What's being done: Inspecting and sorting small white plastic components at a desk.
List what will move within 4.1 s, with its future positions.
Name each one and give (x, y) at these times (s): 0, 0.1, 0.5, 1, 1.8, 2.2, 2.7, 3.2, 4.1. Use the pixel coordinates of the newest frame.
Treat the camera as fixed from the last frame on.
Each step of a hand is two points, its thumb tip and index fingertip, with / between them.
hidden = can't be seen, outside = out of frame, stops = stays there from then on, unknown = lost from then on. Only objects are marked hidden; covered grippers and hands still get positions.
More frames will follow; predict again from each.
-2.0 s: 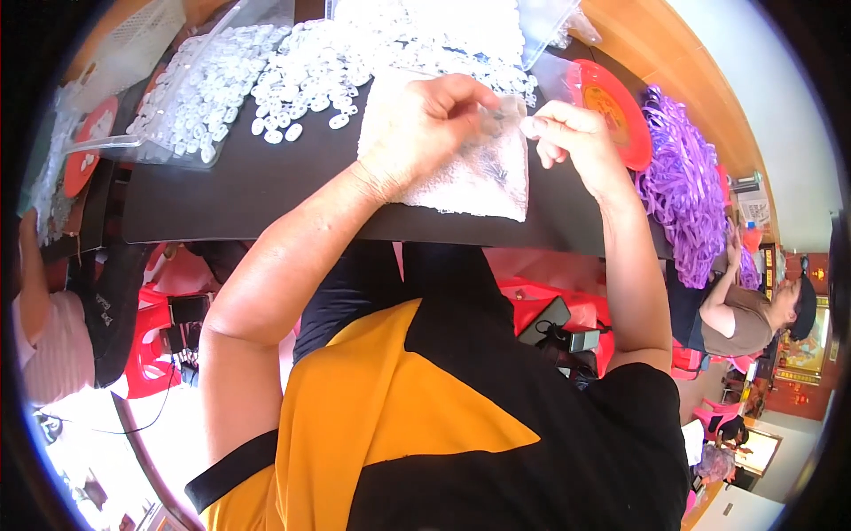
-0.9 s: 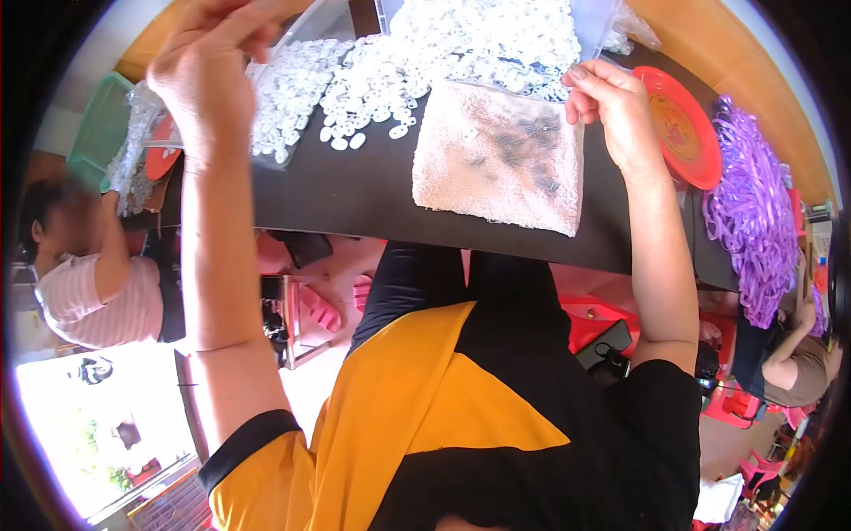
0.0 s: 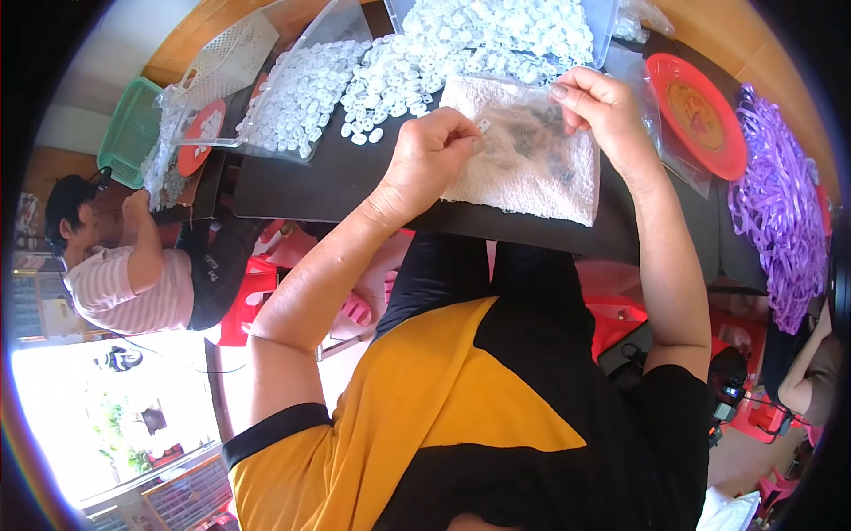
small white oval plastic piece: (483, 126) (484, 125) (494, 108) (484, 88) (492, 88) (475, 126) (484, 105) (521, 89) (512, 81)
left hand: (473, 142)/(474, 137) (474, 139)/(476, 136) (485, 120)/(485, 110) (474, 97)/(469, 94) (485, 98)/(480, 90) (474, 137)/(462, 127) (482, 112)/(470, 111) (509, 95)/(512, 87) (502, 83)/(506, 86)
right hand: (554, 90)/(553, 99) (544, 101)/(541, 105) (498, 107)/(503, 122) (493, 83)/(489, 94) (509, 82)/(496, 89) (526, 62)/(518, 70) (524, 68)/(521, 74) (525, 76)/(519, 79) (514, 80)/(516, 76)

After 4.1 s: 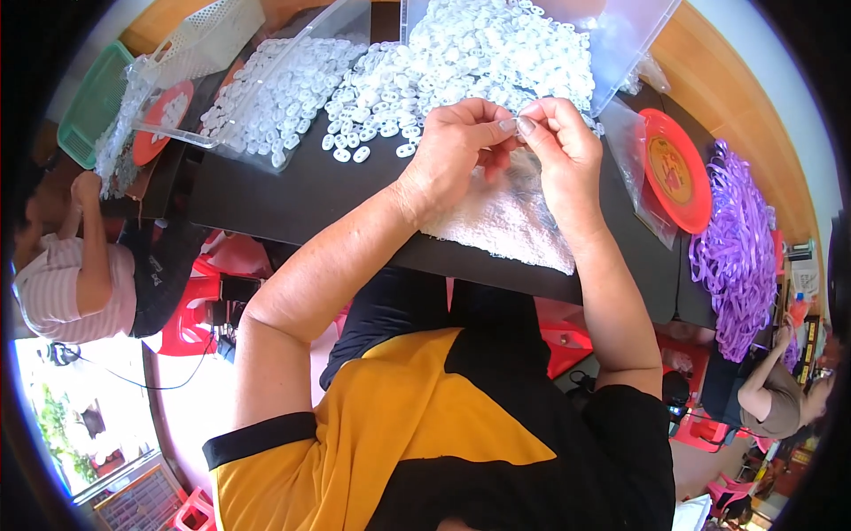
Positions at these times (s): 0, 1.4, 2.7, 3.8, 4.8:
left hand: (510, 123)/(512, 126) (503, 119)/(505, 124) (495, 121)/(494, 125) (452, 86)/(455, 95) (462, 91)/(466, 97)
right hand: (522, 122)/(525, 119) (520, 124)/(522, 124) (521, 122)/(521, 119) (511, 107)/(503, 102) (501, 133)/(504, 126)

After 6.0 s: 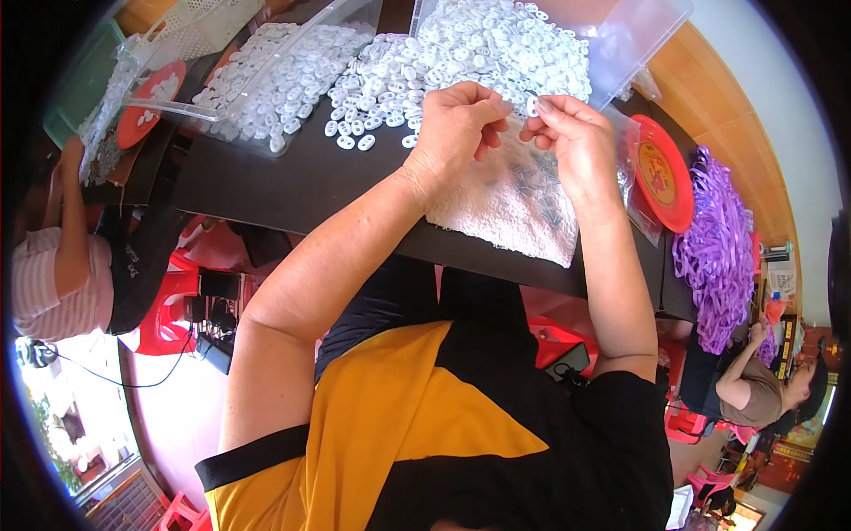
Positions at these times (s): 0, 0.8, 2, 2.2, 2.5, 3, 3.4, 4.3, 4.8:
small white oval plastic piece: (532, 106) hidden (528, 110) (527, 111) (524, 111) (523, 114) (517, 113) (592, 192) (592, 191)
left hand: (507, 105)/(504, 112) (496, 89)/(495, 90) (507, 107)/(503, 114) (507, 107)/(503, 113) (511, 111)/(508, 117) (516, 116)/(512, 123) (510, 111)/(507, 122) (517, 127)/(516, 134) (520, 130)/(523, 136)
right hand: (541, 103)/(532, 104) (481, 134)/(476, 124) (536, 106)/(531, 113) (536, 105)/(531, 112) (536, 106)/(529, 113) (526, 107)/(525, 119) (525, 103)/(521, 118) (594, 193)/(603, 197) (596, 193)/(602, 196)

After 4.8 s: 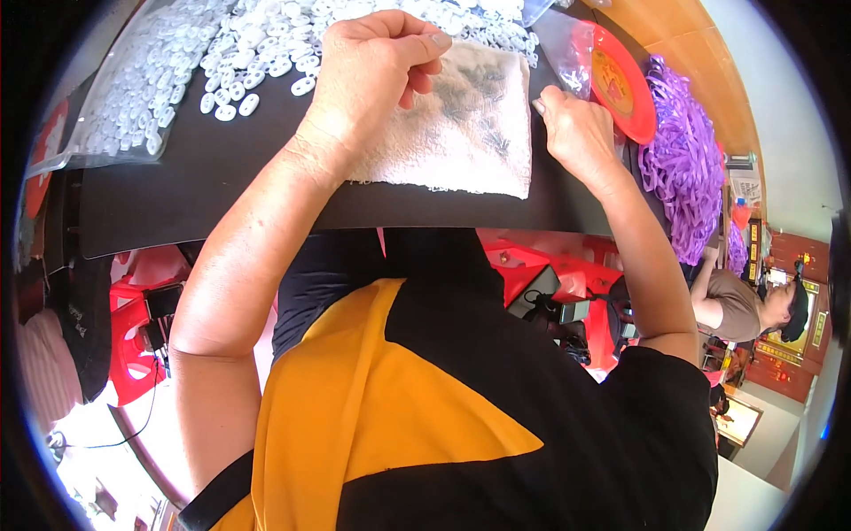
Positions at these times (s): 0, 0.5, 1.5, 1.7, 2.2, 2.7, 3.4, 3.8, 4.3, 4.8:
small white oval plastic piece: (539, 105) (534, 91) (489, 83) (494, 83) (518, 70) hidden hidden hidden hidden hidden
small white oval plastic piece: hidden hidden hidden hidden hidden (406, 55) (406, 55) (409, 56) (414, 53) (431, 30)
left hand: (439, 43)/(445, 51) (468, 79)/(476, 66) (485, 105)/(488, 82) (482, 101)/(483, 82) (478, 99)/(474, 73) (397, 22)/(397, 17) outside (542, 207)/(594, 208) outside (565, 261)/(569, 249)
right hand: (544, 107)/(552, 109) (534, 90)/(542, 110) (506, 77)/(499, 103) (511, 75)/(504, 103) (536, 66)/(522, 78) outside (478, 44)/(477, 39) (418, 60)/(415, 53) (423, 49)/(424, 45) (450, 32)/(441, 34)

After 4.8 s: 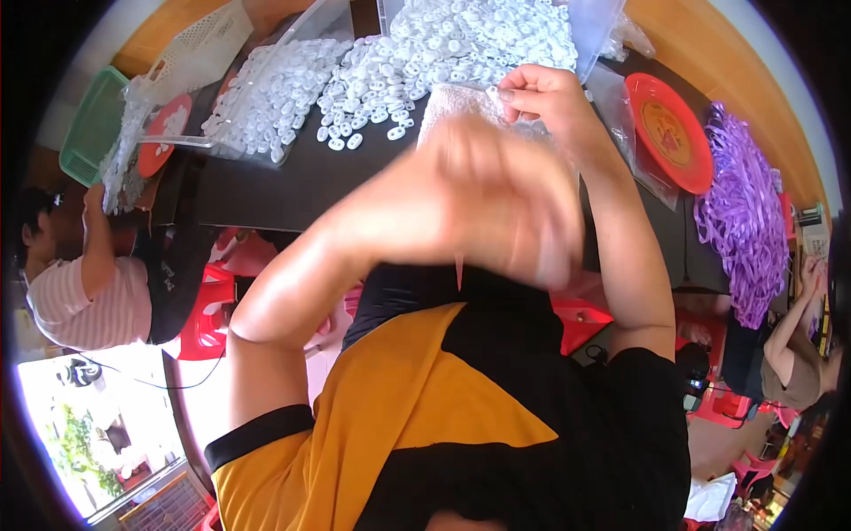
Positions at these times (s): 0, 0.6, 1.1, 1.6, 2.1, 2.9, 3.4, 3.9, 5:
small white oval plastic piece: (495, 93) (499, 91) (493, 97) (490, 94) (495, 184) (509, 171) (515, 169) (527, 152) (492, 80)
left hand: (556, 262)/(562, 254) (480, 82)/(491, 102) (479, 92)/(488, 99) (469, 82)/(474, 87) (487, 94)/(487, 95) (491, 95)/(490, 97) (491, 99)/(491, 101) (491, 98)/(490, 101) (466, 76)/(472, 80)
right hand: (510, 94)/(504, 96) (509, 92)/(505, 89) (501, 104)/(495, 86) (505, 98)/(498, 82) (508, 182)/(503, 181) (523, 169)/(514, 163) (532, 171)/(518, 166) (532, 152)/(535, 149) (496, 77)/(498, 78)

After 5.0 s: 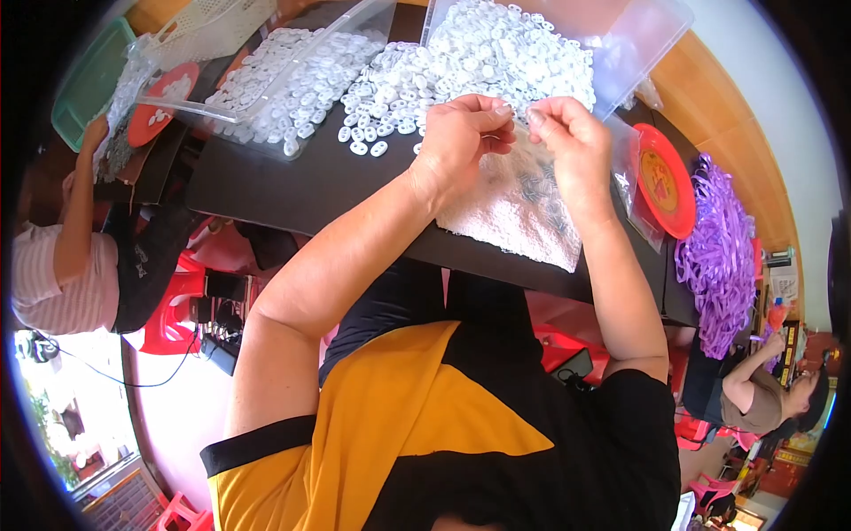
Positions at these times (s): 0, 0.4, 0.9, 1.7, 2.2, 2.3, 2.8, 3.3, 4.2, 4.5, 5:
small white oval plastic piece: (528, 117) (526, 118) (522, 125) (523, 129) (517, 131) (518, 102) hidden hidden hidden hidden hidden
small white oval plastic piece: hidden hidden hidden hidden hidden hidden hidden (498, 69) (540, 116) (545, 124) (541, 129)
left hand: (502, 107)/(505, 111) (508, 116)/(509, 123) (517, 127)/(511, 132) (517, 133)/(513, 137) (515, 137)/(511, 143) (516, 141)/(511, 146) (525, 154)/(520, 154) (520, 146)/(518, 147) (513, 130)/(511, 134) (520, 132)/(518, 138) (524, 137)/(521, 141)
right hand: (532, 114)/(532, 115) (530, 117)/(530, 118) (530, 123)/(530, 124) (531, 128)/(527, 128) (523, 117)/(518, 123) (518, 101)/(512, 104) (462, 91)/(449, 80) (494, 70)/(494, 68) (541, 120)/(535, 119) (554, 120)/(543, 125) (549, 124)/(539, 129)

